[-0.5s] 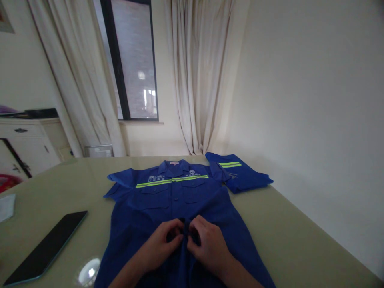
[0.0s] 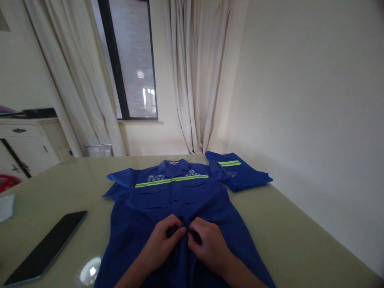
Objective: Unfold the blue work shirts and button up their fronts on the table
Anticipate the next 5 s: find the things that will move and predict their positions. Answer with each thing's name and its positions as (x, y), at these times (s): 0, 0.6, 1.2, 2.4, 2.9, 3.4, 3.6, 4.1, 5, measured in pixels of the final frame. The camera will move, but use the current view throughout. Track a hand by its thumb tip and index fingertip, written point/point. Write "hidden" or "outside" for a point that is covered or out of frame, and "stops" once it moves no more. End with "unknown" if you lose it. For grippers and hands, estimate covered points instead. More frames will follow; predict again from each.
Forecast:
left hand: (186, 227)/(182, 236) (186, 228)/(182, 232) (178, 226)/(179, 222) (177, 217)/(181, 212) (178, 223)/(182, 222) (179, 220)/(182, 223) stops
right hand: (191, 234)/(191, 238) (191, 236)/(190, 236) (193, 232)/(187, 237) (185, 218)/(184, 216) (186, 222)/(186, 220) (184, 221)/(183, 219) stops

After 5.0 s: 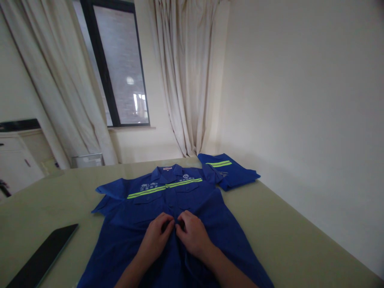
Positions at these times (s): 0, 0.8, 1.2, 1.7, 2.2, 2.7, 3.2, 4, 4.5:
left hand: (174, 220)/(176, 227) (176, 221)/(176, 224) (174, 220)/(174, 225) (175, 220)/(175, 221) (174, 219)/(173, 221) (174, 218)/(174, 220) (175, 220)/(175, 220) (175, 220)/(170, 223) (175, 214)/(168, 221)

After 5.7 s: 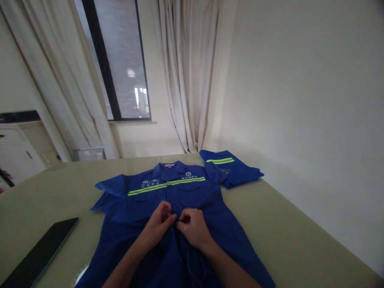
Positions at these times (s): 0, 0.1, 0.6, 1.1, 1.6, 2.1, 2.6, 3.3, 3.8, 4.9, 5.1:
blue work shirt with reflective stripes: (173, 218) (173, 218) (173, 222) (171, 222) (172, 221) (172, 220) (172, 219) (175, 218) (174, 230) (174, 226) (174, 226)
left hand: (177, 214)/(171, 213) (174, 212)/(172, 210) (172, 231)/(175, 212) unknown
right hand: (178, 224)/(180, 227) (180, 220)/(180, 220) (173, 213)/(173, 223) (174, 209)/(173, 211) (174, 205)/(171, 207) (172, 207)/(170, 210) (174, 205)/(174, 209) (184, 195)/(181, 202) (174, 201)/(174, 198) (175, 196)/(176, 197) (174, 193)/(174, 197)

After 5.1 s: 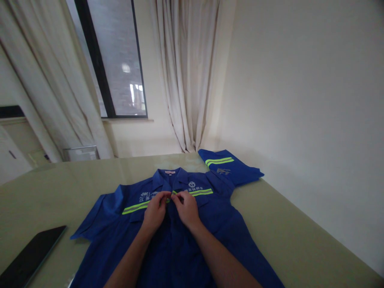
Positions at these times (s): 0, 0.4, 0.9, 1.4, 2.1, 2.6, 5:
blue work shirt with reflective stripes: (173, 230) (173, 230) (173, 230) (176, 236) (163, 236) (66, 196) (63, 204)
blue work shirt with reflective stripes: (230, 167) (230, 167) (230, 167) (230, 167) (230, 167) (230, 167) (180, 207)
left hand: (168, 197)/(173, 195) (167, 202)/(173, 200) (171, 205)/(174, 205) (177, 287)/(191, 255) (141, 218)/(150, 211) (114, 201)/(115, 199) (129, 221)/(134, 203)
right hand: (173, 195)/(173, 200) (176, 197)/(175, 200) (180, 192)/(179, 196) (185, 185)/(182, 192) (216, 198)/(215, 206) (226, 194)/(225, 185) (212, 210)/(207, 209)

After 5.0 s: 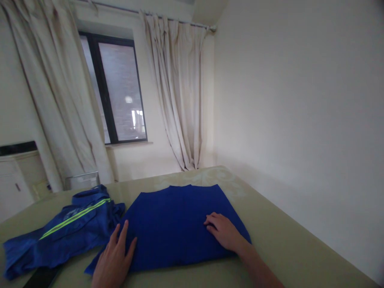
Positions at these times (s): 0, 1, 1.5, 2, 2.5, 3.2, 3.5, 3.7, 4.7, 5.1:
blue work shirt with reflective stripes: (179, 226) (182, 244) (180, 244) (175, 248) (181, 253) (194, 246) (200, 258) (200, 257) (183, 227) (187, 231)
left hand: (129, 244)/(134, 225) (124, 235)/(123, 251) (132, 231)/(132, 230) (115, 226)/(120, 218) outside/(165, 265) unknown
right hand: (209, 226)/(204, 226) (232, 222)/(229, 217) (228, 208)/(225, 206) (234, 200)/(231, 198) (229, 269)/(216, 255) (278, 229)/(266, 217) (270, 264)/(257, 243) outside/(209, 263) (224, 186)/(226, 183) (209, 278)/(200, 250)

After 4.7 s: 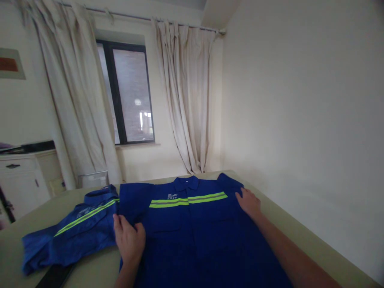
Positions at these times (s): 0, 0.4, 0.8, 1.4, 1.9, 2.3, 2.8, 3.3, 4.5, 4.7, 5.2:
blue work shirt with reflective stripes: (192, 236) (195, 239) (193, 242) (190, 233) (191, 228) (190, 229) (191, 230) (190, 233) (192, 237) stops
left hand: (137, 222)/(124, 212) (168, 228)/(169, 218) (196, 272)/(191, 248) (169, 238)/(177, 234) (179, 265)/(187, 268) outside/(202, 280) (194, 261)/(194, 268) (189, 261)/(194, 261) (195, 281)/outside (190, 262)/(198, 261) (194, 271)/(200, 259)
right hand: (234, 193)/(236, 190) outside/(210, 262) (198, 269)/(193, 243) outside/(182, 276) (197, 274)/(198, 275) (206, 273)/(195, 255) (194, 278)/(193, 257) (199, 268)/(196, 255) (204, 236)/(203, 250) (195, 276)/(197, 255) (206, 255)/(198, 255)

